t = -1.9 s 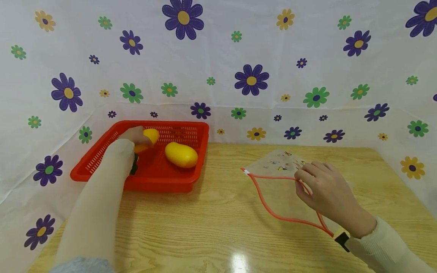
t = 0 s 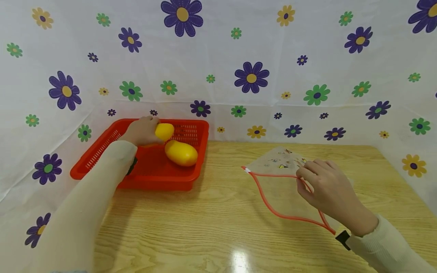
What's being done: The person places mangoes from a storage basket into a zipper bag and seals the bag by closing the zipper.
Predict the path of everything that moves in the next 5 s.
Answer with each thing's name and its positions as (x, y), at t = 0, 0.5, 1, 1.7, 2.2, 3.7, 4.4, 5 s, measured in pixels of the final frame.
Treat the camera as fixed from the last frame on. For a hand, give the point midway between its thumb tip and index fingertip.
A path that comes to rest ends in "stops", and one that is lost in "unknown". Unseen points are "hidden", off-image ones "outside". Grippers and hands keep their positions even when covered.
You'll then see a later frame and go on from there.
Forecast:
yellow mango: (159, 133) (164, 131) (173, 132) (190, 143) (202, 153) (246, 192) (267, 204) (273, 203)
left hand: (160, 133) (164, 131) (172, 133) (188, 144) (198, 153) (239, 187) (256, 197) (262, 196)

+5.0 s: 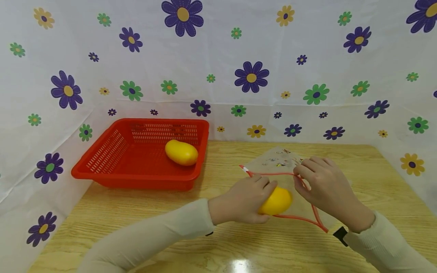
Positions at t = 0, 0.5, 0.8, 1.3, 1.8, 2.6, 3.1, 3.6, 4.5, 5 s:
yellow mango: (273, 202) (277, 202) (276, 202) (278, 201) (281, 197) (287, 192) (290, 190) (293, 190) (296, 192) (298, 193)
left hand: (262, 195) (266, 196) (265, 195) (267, 195) (270, 193) (274, 188) (276, 189) (280, 190) (281, 191) (285, 190)

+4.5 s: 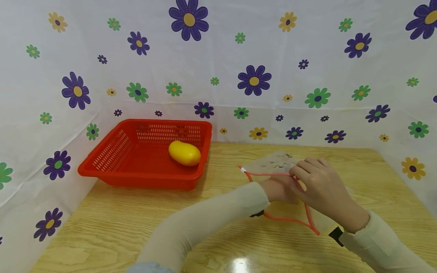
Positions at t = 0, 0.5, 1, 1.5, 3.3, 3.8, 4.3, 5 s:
yellow mango: (297, 193) (299, 195) (298, 194) (297, 195) hidden hidden hidden (288, 178)

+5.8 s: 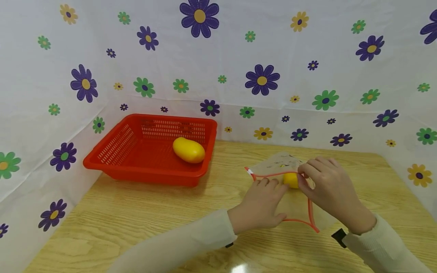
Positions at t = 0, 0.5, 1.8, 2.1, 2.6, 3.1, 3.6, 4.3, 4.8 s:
left hand: (276, 197) (272, 200) (234, 180) (226, 176) (210, 158) (199, 140) (190, 128) (186, 127) (190, 131)

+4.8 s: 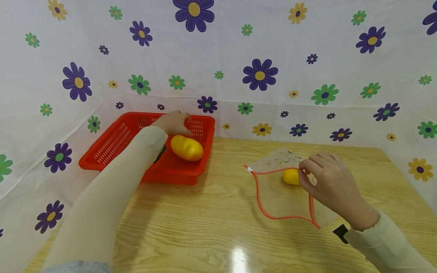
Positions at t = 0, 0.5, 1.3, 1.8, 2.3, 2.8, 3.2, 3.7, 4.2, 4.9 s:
left hand: (187, 129) (189, 132) (192, 141) (194, 146) (194, 147) (190, 150) (189, 150) (189, 143) stops

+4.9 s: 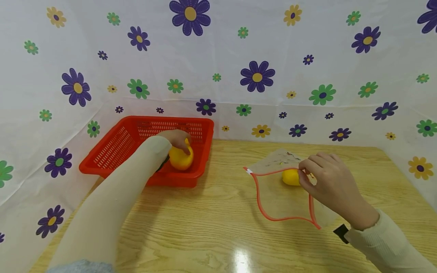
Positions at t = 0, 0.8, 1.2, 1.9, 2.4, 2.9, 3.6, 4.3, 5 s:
left hand: (186, 148) (185, 147) (184, 148) (181, 153) (181, 156) (180, 158) (180, 155) stops

